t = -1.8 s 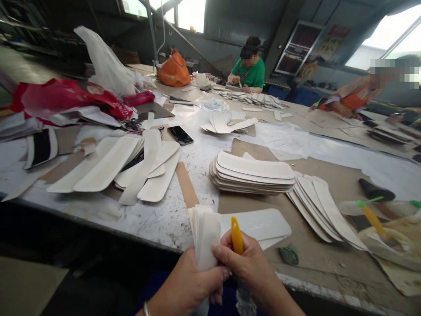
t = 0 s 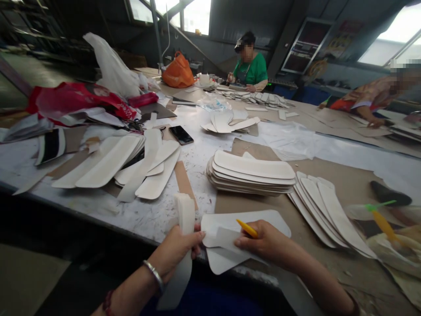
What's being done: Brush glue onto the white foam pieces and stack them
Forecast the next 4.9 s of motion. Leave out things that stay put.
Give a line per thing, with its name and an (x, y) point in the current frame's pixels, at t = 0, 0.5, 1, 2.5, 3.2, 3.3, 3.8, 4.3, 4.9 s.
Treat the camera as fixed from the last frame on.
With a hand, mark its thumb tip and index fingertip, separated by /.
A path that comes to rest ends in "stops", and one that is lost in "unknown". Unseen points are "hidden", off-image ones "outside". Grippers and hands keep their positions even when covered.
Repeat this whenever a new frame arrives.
yellow-handled glue brush: (250, 231) (225, 218) (223, 221) (279, 218) (293, 226) (288, 228) (284, 229) (298, 243) (325, 270)
bundle of thin white strips: (184, 233) (188, 223) (192, 221) (192, 221) (193, 226) (191, 224) (190, 227) (188, 225) (184, 231)
white rounded foam piece: (245, 226) (245, 226) (245, 226) (245, 226) (245, 226) (245, 226) (245, 226) (245, 228) (252, 232)
thin translucent white strip: (263, 256) (253, 244) (255, 245) (239, 228) (243, 225) (241, 226) (239, 226) (245, 226) (252, 229)
left hand: (209, 233)/(206, 232) (207, 229)/(204, 238) (209, 226)/(206, 237) (212, 228)/(203, 241) (210, 229)/(207, 238) (208, 229)/(206, 239) (206, 232)/(205, 241) (206, 227)/(204, 241) (210, 226)/(204, 229)
right hand: (235, 241)/(251, 247) (223, 230)/(232, 230) (223, 233)/(230, 235) (277, 221)/(278, 224) (289, 226)/(282, 225) (290, 228)/(282, 223) (289, 231)/(280, 223) unknown

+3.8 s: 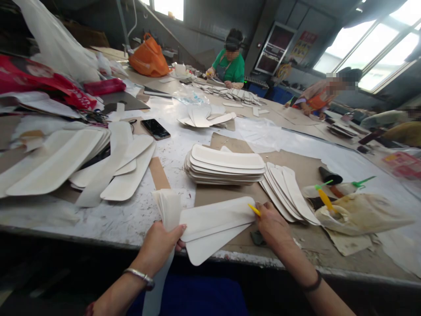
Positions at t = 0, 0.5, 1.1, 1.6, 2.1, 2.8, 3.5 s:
yellow-handled glue brush: (257, 212) (267, 222) (286, 240) (289, 264) (307, 277) (268, 251) (244, 236)
bundle of thin white strips: (168, 224) (166, 222) (161, 228) (168, 239) (175, 229) (194, 261) (179, 255)
white rounded foam piece: (218, 218) (223, 216) (229, 219) (225, 238) (228, 243) (203, 214) (213, 249)
thin translucent white strip: (218, 216) (223, 216) (230, 217) (221, 234) (220, 239) (200, 213) (212, 246)
left hand: (186, 226)/(185, 234) (186, 221)/(183, 235) (188, 219)/(182, 223) (189, 227)/(189, 217) (203, 234)/(193, 217) (204, 214)/(198, 224) (213, 244)/(215, 226)

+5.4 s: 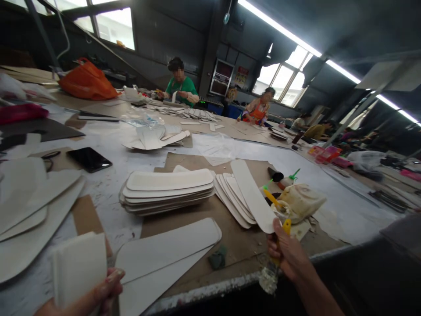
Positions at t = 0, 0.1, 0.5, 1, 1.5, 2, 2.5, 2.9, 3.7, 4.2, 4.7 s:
yellow-handled glue brush: (278, 255) (277, 260) (215, 239) (209, 219) (154, 255) (161, 252) (215, 228) (192, 256) (161, 258) (205, 230) (188, 243)
bundle of thin white strips: hidden hidden (96, 271) (93, 272) (84, 284) (86, 285) (86, 288) (94, 285) (86, 284) (87, 285) (73, 290)
right hand: (272, 221)/(273, 234) (264, 222)/(266, 235) (201, 242)/(213, 248) (202, 229)/(214, 228) (152, 234)/(153, 252) (147, 250)/(157, 254) (203, 224)/(209, 224) (186, 252)/(182, 248) (149, 253)/(155, 260) (197, 227)/(198, 227) (184, 235)/(185, 245)

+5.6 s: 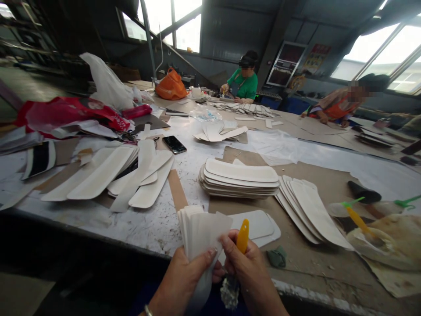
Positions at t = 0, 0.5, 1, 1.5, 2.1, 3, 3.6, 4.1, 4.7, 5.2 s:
yellow-handled glue brush: (237, 262) (251, 256) (229, 222) (212, 225) (206, 227) (260, 216) (256, 215) (277, 211) (289, 228) (296, 266)
bundle of thin white strips: (199, 246) (208, 252) (180, 239) (182, 231) (183, 228) (186, 230) (186, 229) (182, 231) (171, 240) (166, 250)
white rounded foam piece: (240, 227) (240, 227) (240, 227) (240, 227) (240, 227) (240, 227) (240, 227) (240, 227) (232, 229) (235, 246)
thin translucent white strip: (214, 241) (229, 261) (238, 242) (237, 239) (232, 229) (230, 226) (226, 227) (228, 226) (232, 228) (235, 244)
left hand: (223, 248)/(220, 255) (230, 259)/(227, 259) (200, 232)/(194, 242) (200, 228)/(192, 240) (202, 229)/(196, 237) (201, 232)/(194, 255) (201, 232)/(193, 256) (199, 233)/(190, 256) (191, 232)/(181, 248) (186, 242)/(181, 251)
right hand: (223, 233)/(222, 246) (243, 228)/(241, 243) (221, 230)/(228, 239) (214, 228)/(213, 229) (211, 226)/(213, 229) (258, 219)/(260, 221) (254, 218)/(257, 219) (273, 211)/(273, 216) (265, 219)/(279, 232) (278, 236)/(281, 250)

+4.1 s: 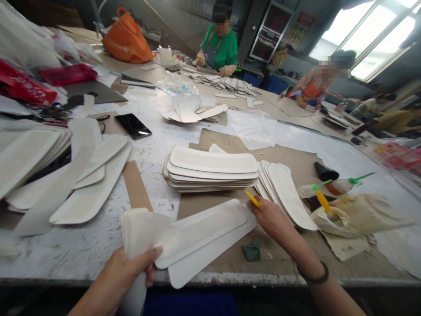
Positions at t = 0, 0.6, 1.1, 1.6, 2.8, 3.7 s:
yellow-handled glue brush: (255, 202) (266, 224) (272, 271) (277, 280) (325, 270) (273, 240)
bundle of thin white strips: (139, 248) (113, 274) (99, 297) (109, 302) hidden (143, 275)
white rounded foam piece: (201, 231) (203, 237) (206, 260) (207, 257) (290, 196) (290, 196)
thin translucent white strip: (201, 229) (205, 233) (207, 255) (207, 253) (290, 196) (290, 196)
left hand: (164, 244)/(151, 278) (145, 255)/(131, 279) (132, 278)/(128, 287) (135, 260)/(136, 273) unknown
right hand: (251, 203)/(250, 207) (243, 217)/(256, 227) (256, 241)/(258, 250) (254, 248)/(259, 260) (320, 227)/(314, 237) (273, 226)/(258, 230)

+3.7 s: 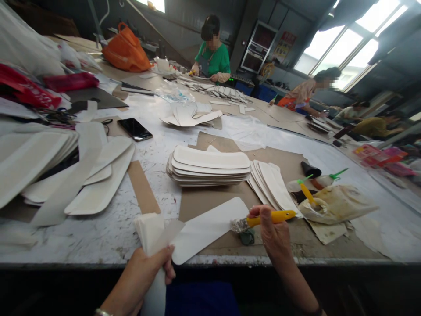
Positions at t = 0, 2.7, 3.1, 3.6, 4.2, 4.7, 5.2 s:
yellow-handled glue brush: (263, 219) (316, 217) (216, 217) (221, 215) (262, 204) (225, 248) (221, 225)
bundle of thin white strips: (154, 253) (156, 232) (154, 240) (154, 234) (154, 234) (153, 234) (149, 247)
left hand: (177, 243)/(170, 269) (178, 228)/(169, 248) (177, 228)/(169, 243) (175, 228)/(168, 245) (177, 227)/(170, 247) (176, 227)/(169, 248) (174, 232)/(166, 250)
right hand: (262, 206)/(251, 214) (299, 211)/(297, 211) (213, 212)/(214, 214) (213, 210)/(216, 213) (254, 200)/(254, 200) (217, 246)/(212, 241) (217, 222)/(217, 223)

